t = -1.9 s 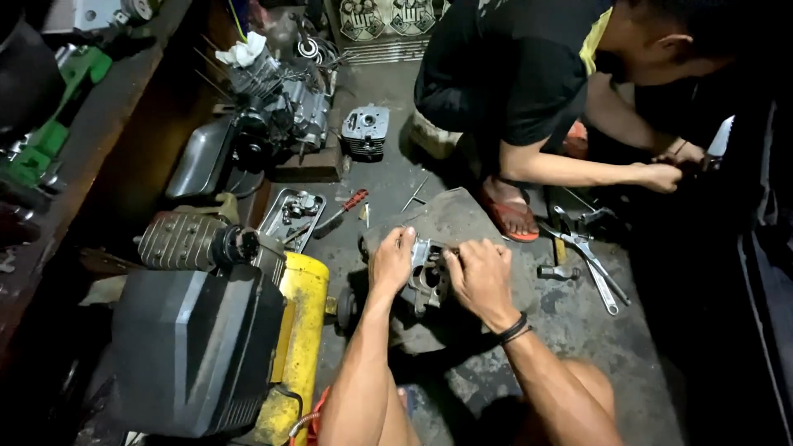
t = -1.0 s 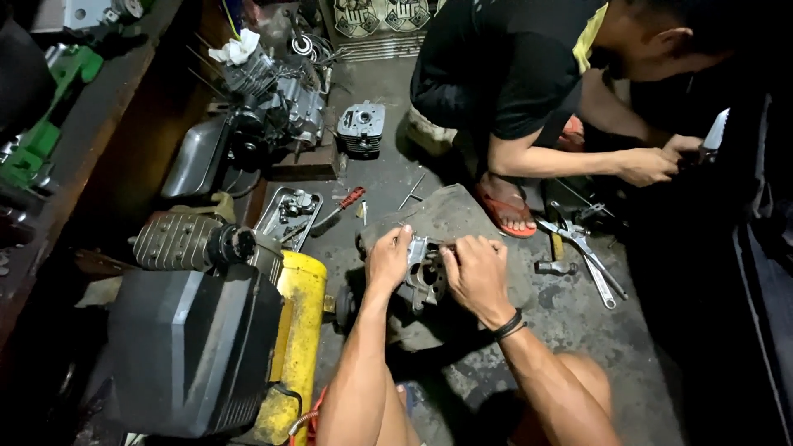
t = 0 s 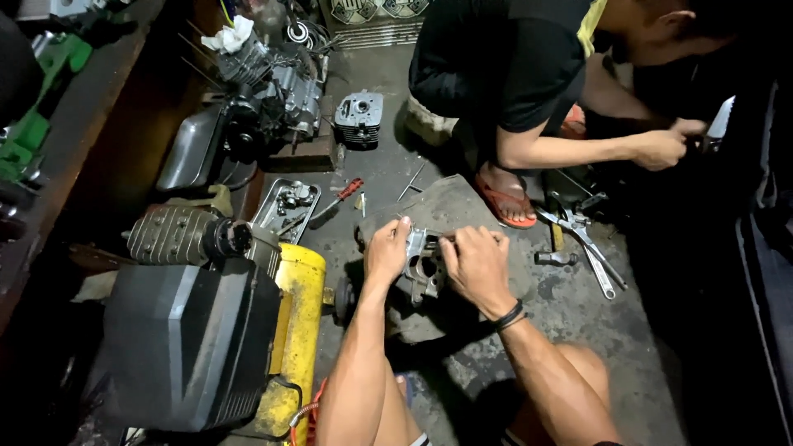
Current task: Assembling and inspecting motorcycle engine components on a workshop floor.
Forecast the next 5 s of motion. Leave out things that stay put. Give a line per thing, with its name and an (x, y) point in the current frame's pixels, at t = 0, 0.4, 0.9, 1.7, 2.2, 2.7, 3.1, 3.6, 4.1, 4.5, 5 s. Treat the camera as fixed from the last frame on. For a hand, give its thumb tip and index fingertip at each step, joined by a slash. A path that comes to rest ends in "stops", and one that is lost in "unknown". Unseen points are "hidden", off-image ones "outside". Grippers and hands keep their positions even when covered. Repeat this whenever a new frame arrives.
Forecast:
thin metal scraper with a white handle: (447, 238) (451, 237) (445, 242) (444, 242) (448, 242) (448, 250) (451, 251) (458, 256) (465, 256) stops
right hand: (439, 241)/(454, 250) (445, 240)/(459, 249) (435, 245)/(450, 253) (433, 244)/(447, 250) (439, 244)/(453, 254) (433, 255)/(437, 251) (426, 261)/(439, 264) (428, 264)/(437, 266) (426, 260)/(435, 265) (430, 265)/(438, 265) (424, 266)/(434, 265)

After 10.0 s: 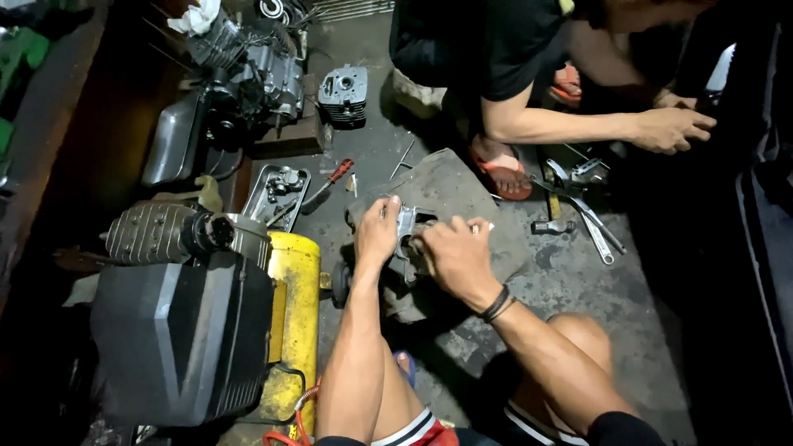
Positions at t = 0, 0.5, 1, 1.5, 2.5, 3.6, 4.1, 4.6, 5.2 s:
right hand: (424, 246)/(428, 244) (423, 244)/(427, 241) (426, 237)/(434, 238) (428, 237)/(439, 243) (419, 243)/(430, 246) (440, 244)/(438, 236) (434, 237)/(443, 244) (432, 234)/(446, 235) (432, 234)/(445, 235)

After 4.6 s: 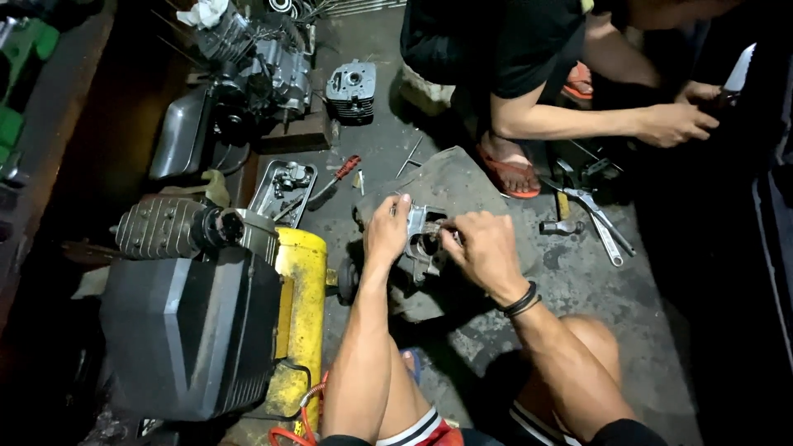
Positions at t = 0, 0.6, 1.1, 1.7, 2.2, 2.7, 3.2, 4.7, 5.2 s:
right hand: (440, 233)/(454, 234) (440, 233)/(454, 234) (433, 245)/(443, 243) (433, 246)/(445, 245) (427, 253)/(439, 249) (437, 234)/(450, 232) (428, 246)/(439, 242) (422, 248)/(434, 243) (439, 232)/(448, 231)

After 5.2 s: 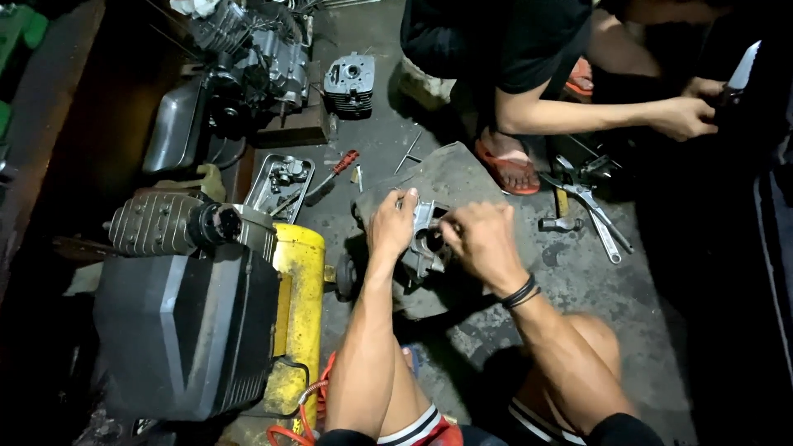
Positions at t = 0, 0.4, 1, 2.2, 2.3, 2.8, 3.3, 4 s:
right hand: (441, 227)/(450, 227) (427, 246)/(436, 242) (434, 239)/(444, 239) (438, 235)/(450, 231) (426, 251)/(439, 246) (444, 225)/(459, 226) (427, 246)/(436, 242) (430, 242)/(439, 239)

